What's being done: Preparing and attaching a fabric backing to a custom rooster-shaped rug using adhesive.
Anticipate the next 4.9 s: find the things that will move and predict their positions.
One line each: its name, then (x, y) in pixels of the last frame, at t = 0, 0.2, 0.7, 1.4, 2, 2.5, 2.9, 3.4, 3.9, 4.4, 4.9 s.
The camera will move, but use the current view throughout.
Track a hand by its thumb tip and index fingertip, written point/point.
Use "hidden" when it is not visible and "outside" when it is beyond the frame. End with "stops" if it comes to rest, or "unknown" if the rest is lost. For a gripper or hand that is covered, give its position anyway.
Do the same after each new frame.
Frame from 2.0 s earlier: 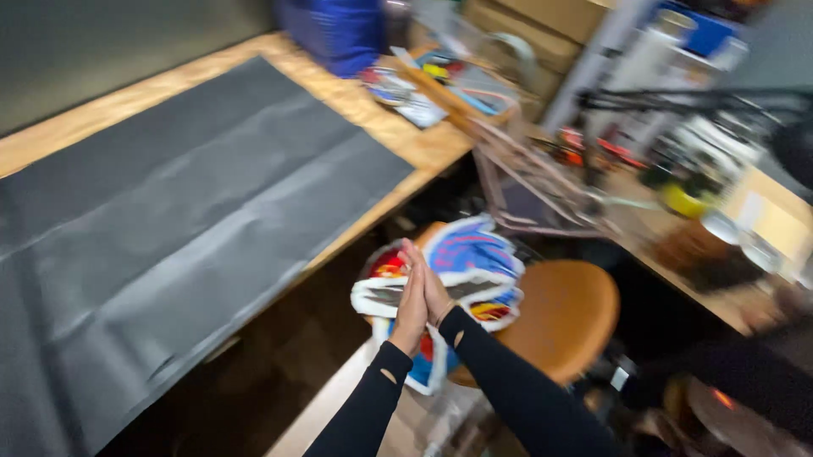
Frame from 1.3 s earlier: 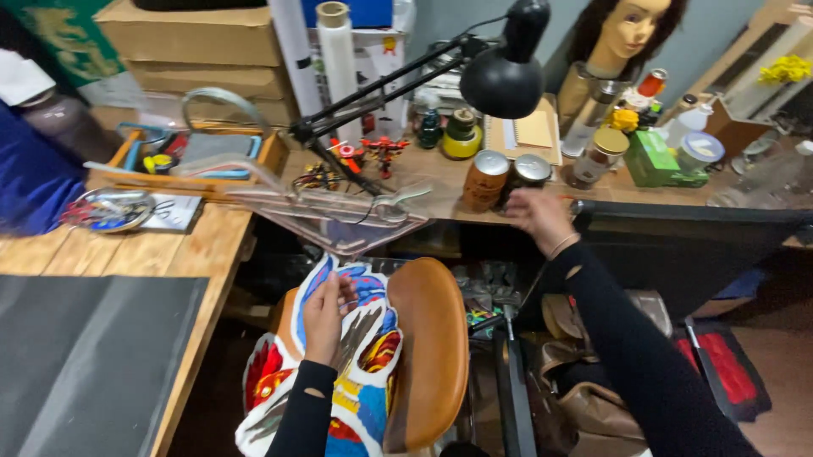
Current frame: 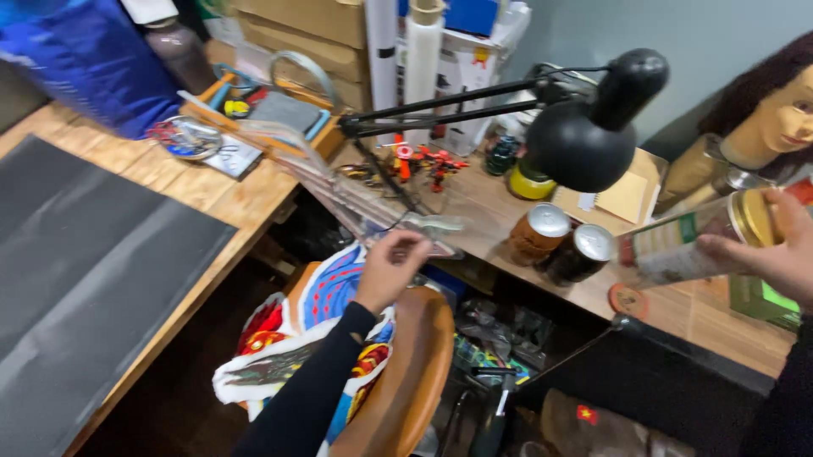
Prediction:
clear labeled jar: (686, 245) (494, 276) (159, 402) outside outside outside (10, 373) (8, 346) (15, 322) outside (11, 333)
gold jar lid: (758, 218) (539, 236) (106, 381) outside outside outside outside (4, 305) (9, 296) stops
small red and yellow glue packet: hidden hidden (143, 408) outside outside outside outside outside outside (223, 183) (193, 182)
left hand: (427, 249)/(424, 242) (416, 311)/(388, 244) (158, 442)/(125, 381) outside outside outside outside outside (3, 328)/outside outside outside
right hand: (712, 243)/(745, 200) (514, 270)/(534, 212) (80, 416)/(128, 351) outside outside outside (24, 319)/outside outside/(1, 294) outside/(7, 258) (216, 190)/(227, 180) (76, 290)/(79, 250)

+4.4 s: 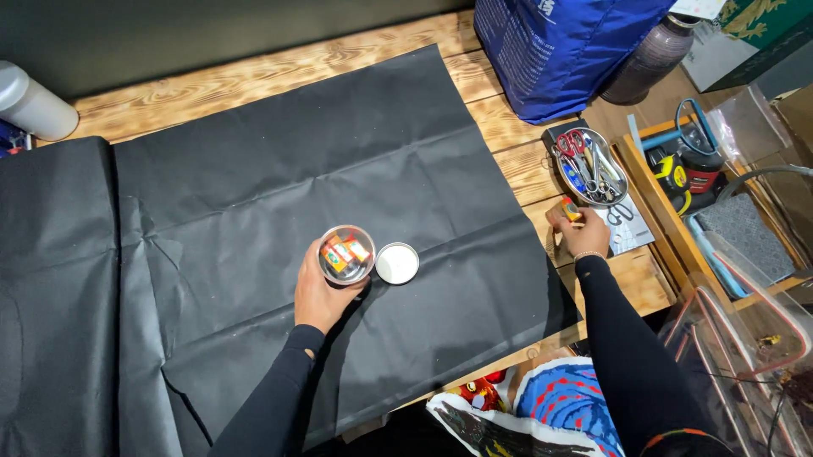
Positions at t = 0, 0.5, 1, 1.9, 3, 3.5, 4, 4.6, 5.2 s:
clear labeled jar: (344, 256) (349, 260) (351, 263) (393, 279) (455, 240) (518, 264) (548, 278) (629, 280) (641, 262)
gold jar lid: (396, 263) (396, 263) (387, 257) (422, 240) (497, 236) (584, 276) (611, 271) (679, 270) (693, 275)
small red and yellow glue packet: (570, 211) (555, 198) stops
left hand: (366, 279)/(328, 237) (361, 282)/(324, 236) (346, 294)/(318, 247) (404, 300)/(419, 251) (476, 289)/(463, 219) (542, 298)/(560, 238) (579, 335)/(577, 249) (434, 366)/(439, 312) (424, 342)/(425, 330)
right hand: (563, 218)/(578, 212) (423, 268)/(441, 225) (389, 286)/(381, 224) (422, 264)/(400, 217) (479, 241)/(494, 220) (576, 248)/(587, 276) (588, 283)/(602, 256) (650, 279)/(698, 257) (540, 287)/(559, 280)

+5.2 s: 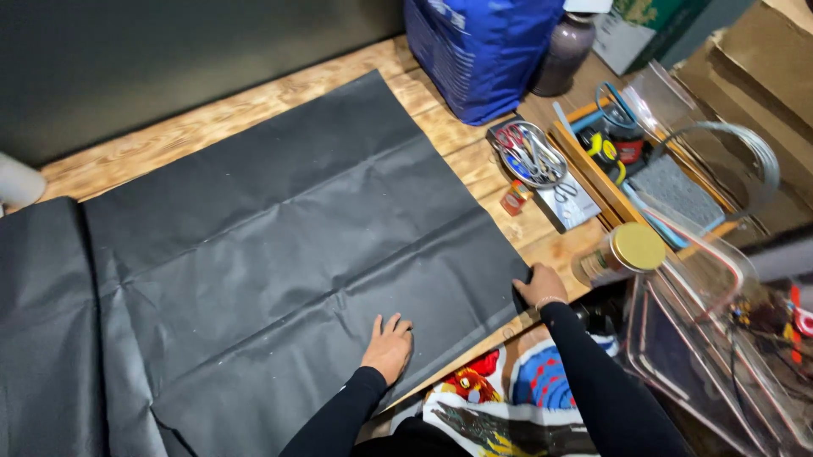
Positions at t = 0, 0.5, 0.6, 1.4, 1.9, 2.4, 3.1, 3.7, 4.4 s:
large black fabric sheet: (260, 273) (233, 300) (228, 301) (190, 345) (130, 360) (117, 366) (143, 346) (122, 364) (86, 380)
left hand: (407, 349)/(406, 338) (416, 358)/(412, 334) (397, 332)/(399, 323) (289, 227)/(290, 221) (267, 299)/(272, 287) (73, 395)/(82, 364) outside (12, 409)/outside outside
right hand: (513, 282)/(531, 273) (519, 225)/(514, 226) (513, 204)/(507, 203) (379, 202)/(372, 223) (300, 264)/(296, 271) (281, 231)/(281, 234) (387, 268)/(395, 275) (414, 260)/(419, 259) (421, 257)/(435, 261)

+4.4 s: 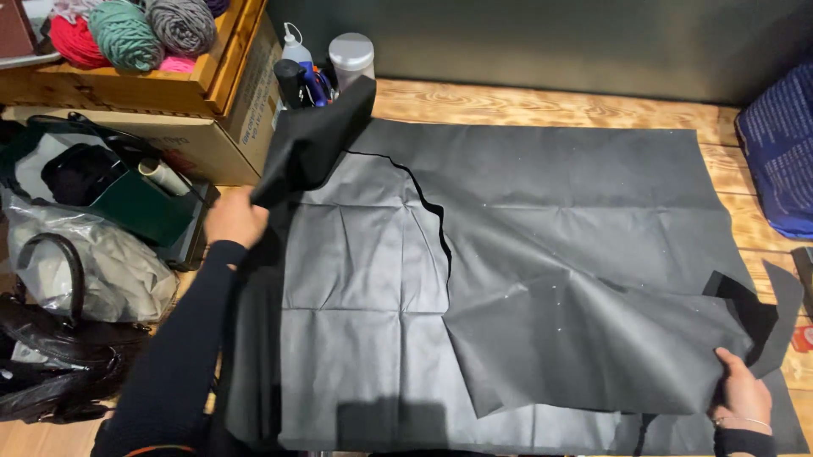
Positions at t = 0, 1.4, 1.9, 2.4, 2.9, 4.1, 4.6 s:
large black fabric sheet: (483, 279) (360, 231) (324, 222) (320, 195) (379, 205) (432, 207) (451, 216)
left hand: (258, 208)/(252, 194) (163, 204)/(142, 189) (179, 294)/(137, 254) (143, 333)/(141, 282) (287, 337)/(268, 305) (361, 338)/(342, 303) (360, 332)/(339, 298)
right hand: (724, 349)/(723, 359) (265, 116)/(266, 120) (195, 79)/(210, 85) (220, 55)/(225, 55) (317, 124)/(307, 134) (362, 135)/(362, 137) (354, 168)/(386, 157)

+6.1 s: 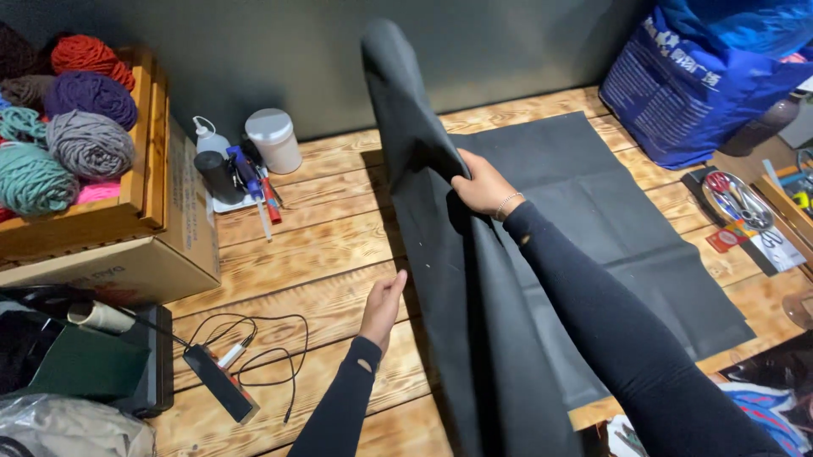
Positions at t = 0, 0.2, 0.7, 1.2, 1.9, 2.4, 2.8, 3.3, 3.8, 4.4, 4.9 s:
large black fabric sheet: (533, 260) (535, 262) (534, 252) (517, 251) (521, 240) (497, 208) (505, 222) (457, 219) (461, 177) (491, 94) (500, 30)
left hand: (400, 277)/(403, 286) (411, 239)/(401, 232) (412, 172)/(404, 152) (361, 173)/(352, 161) (350, 142)/(342, 123) (353, 131)/(354, 108) (351, 152)/(370, 131) (239, 211)/(251, 224) (264, 162)/(267, 153) (276, 4)/outside (198, 78)/(193, 90)
right hand: (456, 180)/(442, 157) (450, 181)/(445, 155) (408, 245)/(420, 208) (563, 395)/(543, 352) (626, 167)/(628, 164) (620, 122)/(630, 74) (579, 107)/(578, 80) (533, 99)/(533, 73) (545, 64)/(538, 48) outside outside

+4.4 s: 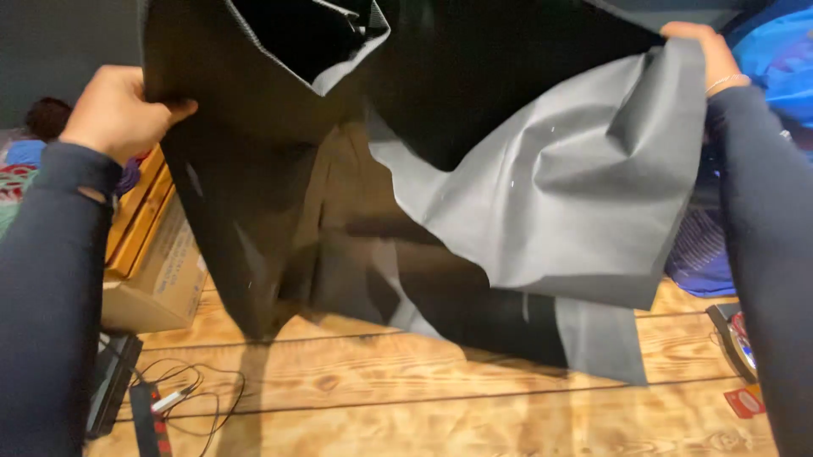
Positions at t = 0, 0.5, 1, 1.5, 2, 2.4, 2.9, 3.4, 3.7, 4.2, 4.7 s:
large black fabric sheet: (419, 190) (397, 143) (455, 373) (460, 409) (469, 399) (493, 384) (490, 376) (449, 379) (413, 381) (380, 414) (417, 397)
left hand: (193, 106)/(186, 100) (111, 159)/(112, 166) (195, 335)/(210, 327) (295, 414)/(308, 412) (348, 403)/(347, 401) (413, 409)/(426, 402) (345, 362)/(340, 361) (291, 359)/(284, 359) (261, 406)/(250, 400) (183, 423)/(164, 403) (260, 364)/(242, 350)
right hand: (667, 53)/(663, 38) (729, 75)/(729, 57) (676, 299)/(665, 296) (595, 441)/(597, 419) (595, 409)/(598, 389) (599, 410)/(601, 389) (598, 413)/(601, 396) (585, 349)/(571, 336) (545, 307)/(528, 299) (594, 328)/(575, 316) (630, 350)/(602, 332)

